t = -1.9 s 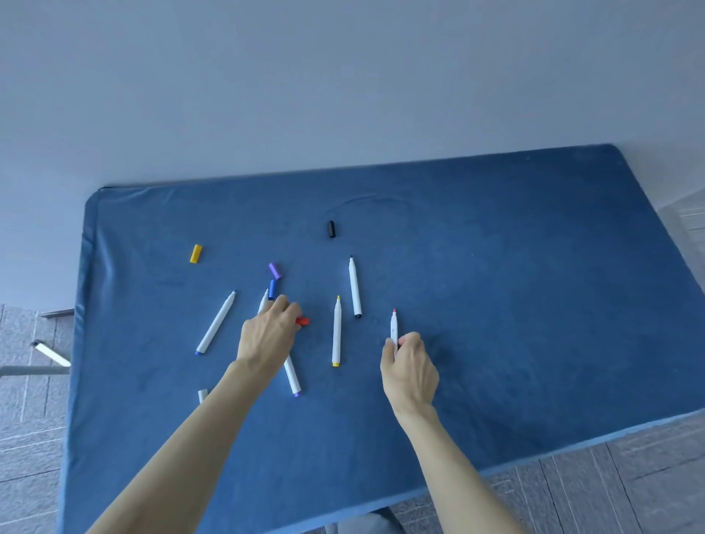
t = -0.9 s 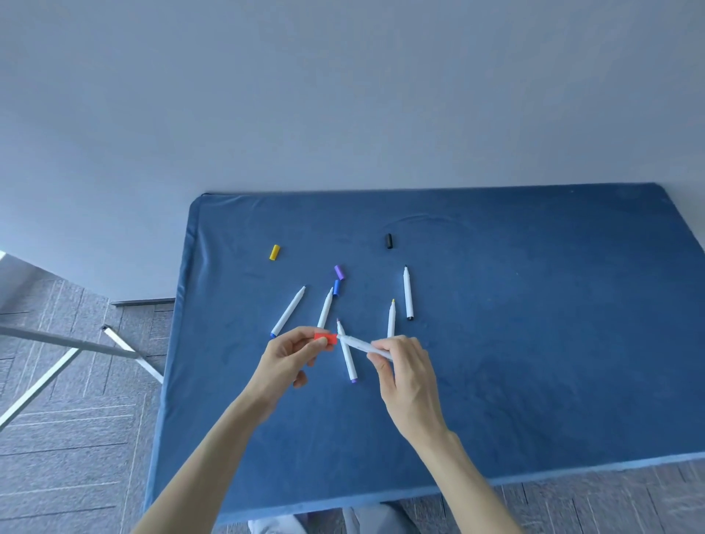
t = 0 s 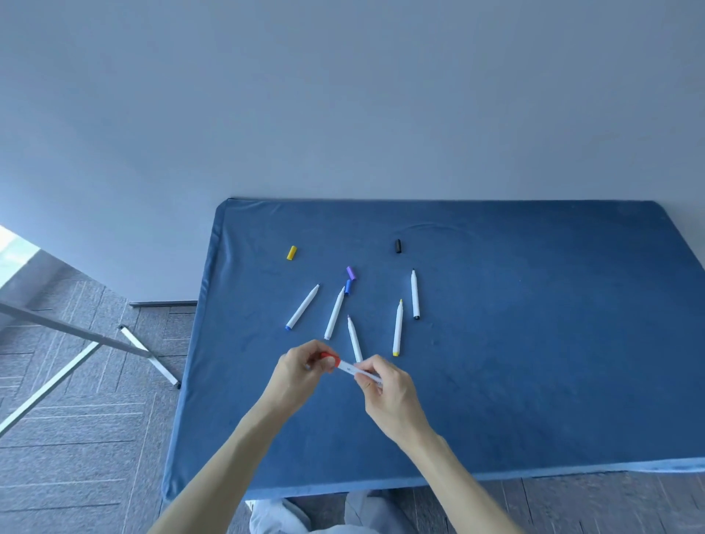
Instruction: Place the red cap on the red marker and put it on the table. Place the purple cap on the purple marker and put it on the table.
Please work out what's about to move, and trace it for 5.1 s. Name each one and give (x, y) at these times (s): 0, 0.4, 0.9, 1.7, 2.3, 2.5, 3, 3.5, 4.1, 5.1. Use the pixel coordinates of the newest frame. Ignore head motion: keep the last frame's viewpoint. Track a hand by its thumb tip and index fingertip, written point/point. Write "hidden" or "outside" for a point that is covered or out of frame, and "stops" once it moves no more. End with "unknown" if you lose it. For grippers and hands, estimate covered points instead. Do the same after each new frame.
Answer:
white marker with red ends: (359, 372) (343, 403) (346, 392) stops
red cap: (329, 358) (340, 365) (345, 357) stops
white marker with purple ends: (355, 342) (355, 342) (355, 342) (356, 345) (393, 327) (408, 328) (418, 331) (384, 336) (365, 354) (369, 358)
purple cap: (350, 272) (350, 272) (350, 272) (350, 272) (350, 272) (350, 272) (341, 271) (336, 296) (331, 326) (342, 349)
left hand: (326, 360)/(336, 364) (310, 369)/(318, 359) (276, 374)/(285, 374) (275, 358)/(282, 364) (327, 274)/(334, 272) (336, 265)/(351, 260) (344, 268)/(342, 270) (336, 292)/(339, 301) (324, 319)/(327, 326) (332, 345)/(342, 353)
right hand: (359, 373)/(357, 378) (338, 391)/(349, 409) (369, 389)/(368, 400) (356, 339)/(364, 348) (389, 329)/(390, 331) (405, 331)/(405, 332) (414, 332)/(415, 334) (380, 337)/(380, 335) (359, 351)/(360, 353) (362, 357)/(357, 359)

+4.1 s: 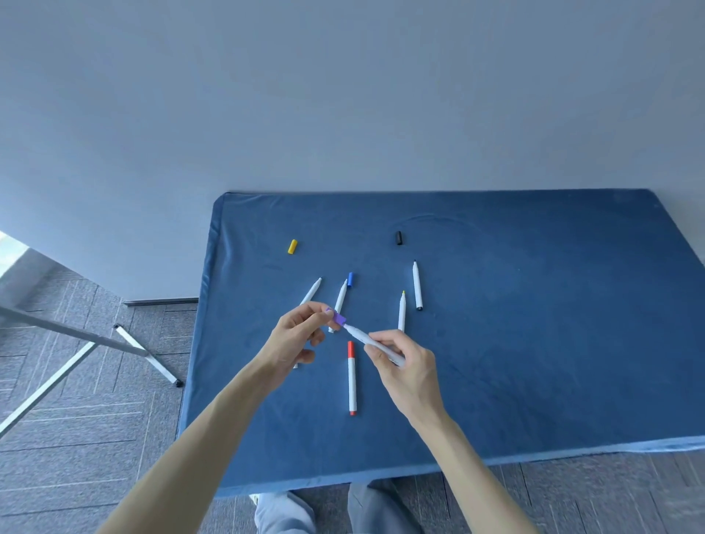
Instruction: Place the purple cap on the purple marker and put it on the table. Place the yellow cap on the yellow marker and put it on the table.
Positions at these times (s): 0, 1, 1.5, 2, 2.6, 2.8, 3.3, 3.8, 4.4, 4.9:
white marker with purple ends: (373, 345) (376, 349) (373, 375) (359, 383) stops
purple cap: (338, 318) (349, 341) (362, 340) (356, 350) stops
white marker with yellow ends: (402, 314) (402, 314) (402, 314) (402, 314) (402, 311) (398, 301) (382, 314) (373, 292) (371, 304) (378, 321)
yellow cap: (292, 247) (292, 247) (292, 247) (292, 247) (292, 247) (292, 247) (292, 247) (298, 245) (311, 294) (302, 308)
left hand: (332, 311)/(334, 318) (339, 337)/(350, 345) (342, 352)/(343, 343) (305, 356)/(313, 355) (288, 349)/(299, 347) (279, 347)/(290, 344) (286, 263)/(289, 264) (297, 243)/(286, 250) (315, 294)/(318, 297) (310, 311)/(307, 311)
right hand: (368, 342)/(369, 344) (370, 348)/(365, 350) (370, 362)/(375, 373) (382, 363)/(382, 374) (398, 319)/(411, 324) (399, 310)/(403, 323) (381, 318)/(381, 327) (373, 294)/(373, 302) (378, 315)/(377, 319) (381, 320)/(378, 320)

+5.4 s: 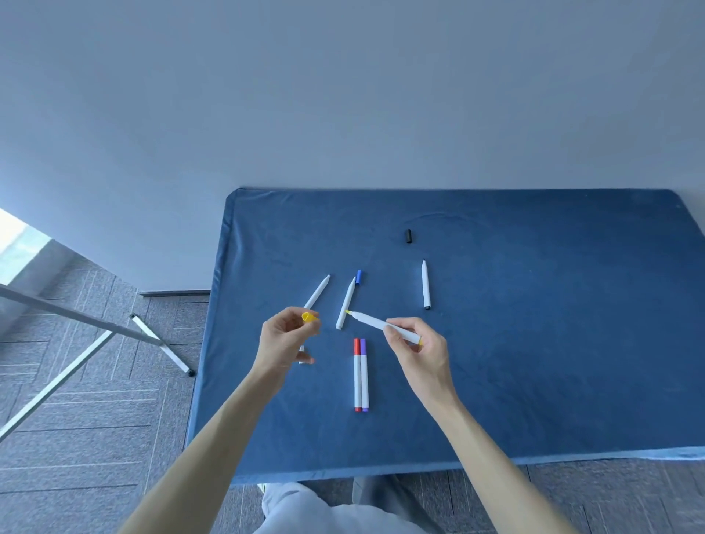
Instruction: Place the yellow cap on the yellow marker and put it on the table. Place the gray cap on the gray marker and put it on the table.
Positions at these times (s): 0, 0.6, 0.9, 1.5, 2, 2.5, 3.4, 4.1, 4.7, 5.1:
white marker with yellow ends: (384, 327) (370, 337) (362, 339) (363, 360) (389, 374) (383, 385) stops
yellow cap: (310, 317) (322, 330) (326, 335) (340, 349) (389, 339) (379, 346) stops
white marker with gray ends: (346, 303) (346, 303) (346, 303) (346, 303) (346, 303) (346, 303) (339, 305) (345, 304) (357, 317) (362, 324)
gray cap: (301, 355) hidden hidden hidden hidden (301, 352) (299, 335) (290, 337) (302, 329) (312, 330)
left hand: (317, 324)/(318, 323) (325, 333)/(326, 333) (331, 339)/(331, 336) (340, 347)/(337, 347) (298, 340)/(307, 331) (302, 345)/(288, 353) (297, 338)/(302, 342) (289, 339)/(291, 342) (304, 330)/(304, 334) (313, 331)/(314, 335)
right hand: (388, 325)/(386, 326) (371, 337)/(370, 337) (365, 339)/(362, 339) (366, 361)/(362, 365) (386, 371)/(389, 384) (383, 357)/(384, 371) (339, 308)/(345, 317) (347, 314)/(353, 320) (365, 310)/(363, 317) (368, 320)/(365, 323)

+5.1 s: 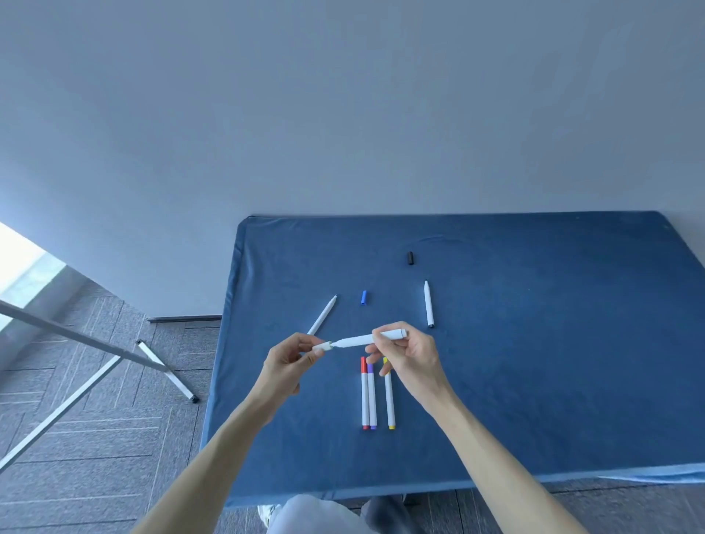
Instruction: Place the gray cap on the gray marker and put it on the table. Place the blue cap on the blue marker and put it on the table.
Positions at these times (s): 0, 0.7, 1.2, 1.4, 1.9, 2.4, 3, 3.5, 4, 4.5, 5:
white marker with gray ends: (370, 339) (364, 373) (373, 401) (403, 399) (409, 395) stops
gray cap: (323, 347) (338, 360) (361, 361) (400, 365) (406, 359) stops
white marker with blue ends: (323, 315) (323, 315) (323, 315) (323, 315) (323, 315) (323, 315) (322, 313) (331, 317) (354, 362) (352, 371) (350, 374)
blue cap: (363, 297) (363, 297) (363, 297) (363, 297) (363, 297) (363, 297) (377, 318) (391, 338) (388, 340) (377, 351) (362, 356)
left hand: (324, 347)/(325, 351) (332, 356)/(338, 361) (347, 355)/(354, 350) (326, 368)/(338, 368) (328, 372)/(340, 377) (313, 371)/(326, 373) (305, 333)/(312, 334) (325, 319)/(317, 324) (348, 366)/(350, 368) (344, 377)/(347, 375) (344, 378)/(336, 386)
right hand: (377, 335)/(373, 338) (364, 375)/(361, 387) (369, 386)/(366, 396) (400, 388)/(401, 395) (421, 369)/(428, 387) (367, 303)/(372, 289) (368, 306)/(377, 304) (396, 330)/(389, 333) (395, 332)/(391, 338) (383, 342)/(381, 346) (371, 353)/(364, 356)

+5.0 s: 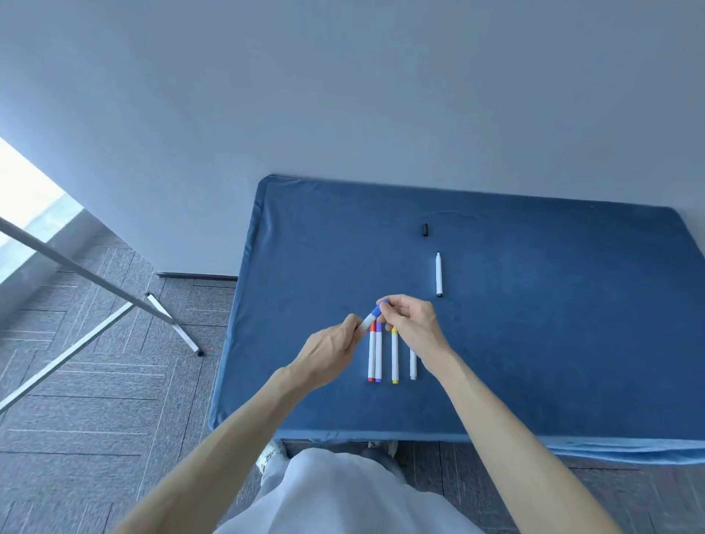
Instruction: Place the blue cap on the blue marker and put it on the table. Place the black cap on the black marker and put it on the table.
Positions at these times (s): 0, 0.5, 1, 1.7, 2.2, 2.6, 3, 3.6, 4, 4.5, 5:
white marker with blue ends: (363, 326) (351, 332) (352, 347) stops
blue cap: (377, 310) (359, 315) (354, 318) stops
white marker with black ends: (438, 274) (438, 274) (438, 274) (438, 274) (438, 274) (439, 269) (431, 250) (425, 225) (411, 264) (401, 299) (386, 307)
black cap: (425, 230) (425, 230) (425, 230) (425, 230) (425, 230) (425, 230) (425, 230) (420, 230) (392, 259) (378, 298) (347, 294)
left hand: (358, 328)/(349, 336) (342, 336)/(337, 344) (354, 333)/(342, 343) (331, 323)/(332, 326) (344, 305)/(344, 310) (357, 288)/(358, 294) (361, 283)/(365, 287) (357, 278)/(362, 281) (370, 270)/(376, 271) (375, 292)/(382, 304) (347, 297)/(350, 301)
right hand: (385, 307)/(379, 310) (372, 325)/(367, 329) (413, 352)/(406, 350) (437, 290)/(431, 290) (437, 276)/(440, 273) (433, 269)/(445, 271) (432, 254)/(434, 259) (418, 228)/(423, 238) (393, 261)/(394, 269) (386, 292)/(380, 310) (391, 310)/(379, 308)

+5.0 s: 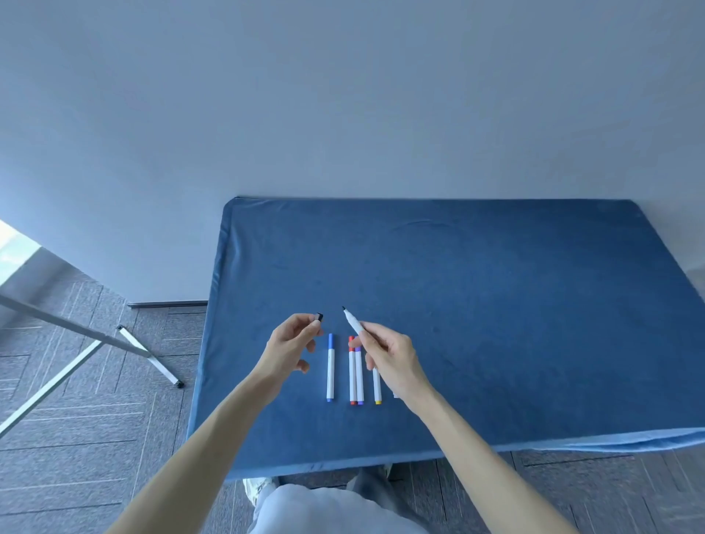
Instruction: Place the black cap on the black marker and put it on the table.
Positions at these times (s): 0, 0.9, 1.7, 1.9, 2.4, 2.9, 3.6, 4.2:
white marker with gray ends: (394, 377) (394, 377) (394, 377) (394, 377) (394, 377) (394, 377) (398, 354) (418, 363)
gray cap: (392, 339) (392, 339) (392, 339) (392, 339) (392, 339) (392, 339) (395, 337) (420, 331)
white marker with black ends: (359, 329) (360, 330) (371, 341) (378, 343) (406, 367) (406, 361) (411, 369) (415, 375)
black cap: (318, 318) (326, 322) (345, 327) (359, 327) (406, 336) (404, 337) hidden hidden
left hand: (318, 322)/(322, 325) (324, 322)/(334, 320) (338, 328)/(349, 331) (356, 328)/(365, 326) (334, 347)/(349, 339) (319, 351)/(336, 344) (300, 362)/(313, 363) (349, 361)/(323, 364)
right hand: (365, 331)/(352, 331) (358, 328)/(353, 323) (369, 338)/(360, 340) (374, 341)/(371, 348) (406, 353)/(409, 362) (394, 355)/(410, 362) (399, 360)/(407, 357) (414, 347)/(423, 358)

